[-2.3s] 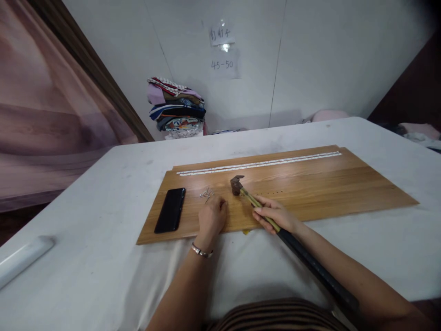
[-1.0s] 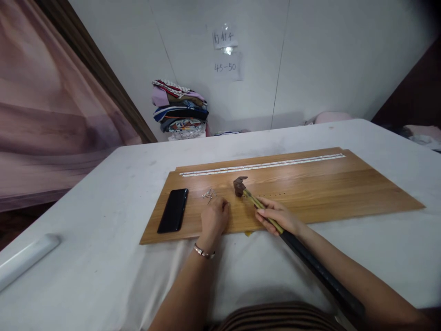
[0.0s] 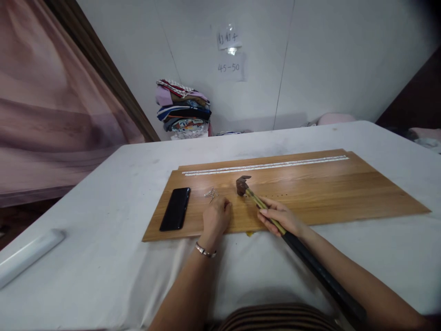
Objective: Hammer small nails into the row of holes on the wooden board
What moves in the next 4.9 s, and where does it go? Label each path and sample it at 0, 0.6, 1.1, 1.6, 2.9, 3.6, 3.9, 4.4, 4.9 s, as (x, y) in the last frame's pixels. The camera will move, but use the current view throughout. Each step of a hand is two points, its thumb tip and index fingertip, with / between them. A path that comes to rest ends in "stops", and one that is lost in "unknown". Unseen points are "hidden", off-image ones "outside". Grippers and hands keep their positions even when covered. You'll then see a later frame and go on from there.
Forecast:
claw hammer with yellow and black handle: (289, 237) (289, 239) (289, 238) (292, 234) (299, 233) (296, 232) stops
left hand: (228, 204)/(229, 206) (207, 200)/(207, 201) (209, 201)/(210, 203) (212, 203)/(212, 205) (204, 202)/(206, 202) (210, 200)/(212, 202) (213, 203)/(215, 204) (242, 194)/(245, 195) (241, 197)/(245, 196)
right hand: (260, 212)/(250, 196) (260, 212)/(250, 198) (260, 212)/(250, 199) (264, 204)/(257, 195) (272, 201)/(266, 195) (269, 202)/(260, 191) stops

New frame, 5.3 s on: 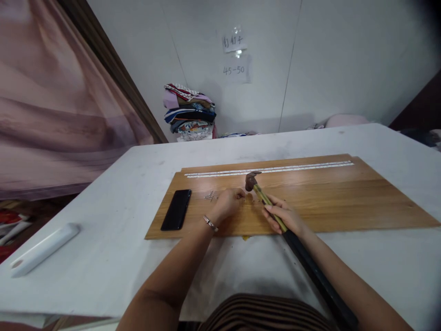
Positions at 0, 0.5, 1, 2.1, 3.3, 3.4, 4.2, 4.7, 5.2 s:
claw hammer with yellow and black handle: (290, 237) (290, 237) (292, 242) (292, 245) (289, 246) stops
left hand: (242, 199)/(247, 199) (243, 200)/(248, 200) (241, 201)/(243, 197) (242, 210)/(242, 212) (238, 210)/(238, 213) stops
right hand: (265, 206)/(257, 195) (265, 206)/(257, 197) (264, 209)/(256, 199) (263, 213)/(257, 205) (261, 217)/(254, 205) (262, 217)/(255, 207) (262, 216)/(255, 207) (262, 217)/(254, 205) (261, 216)/(253, 203)

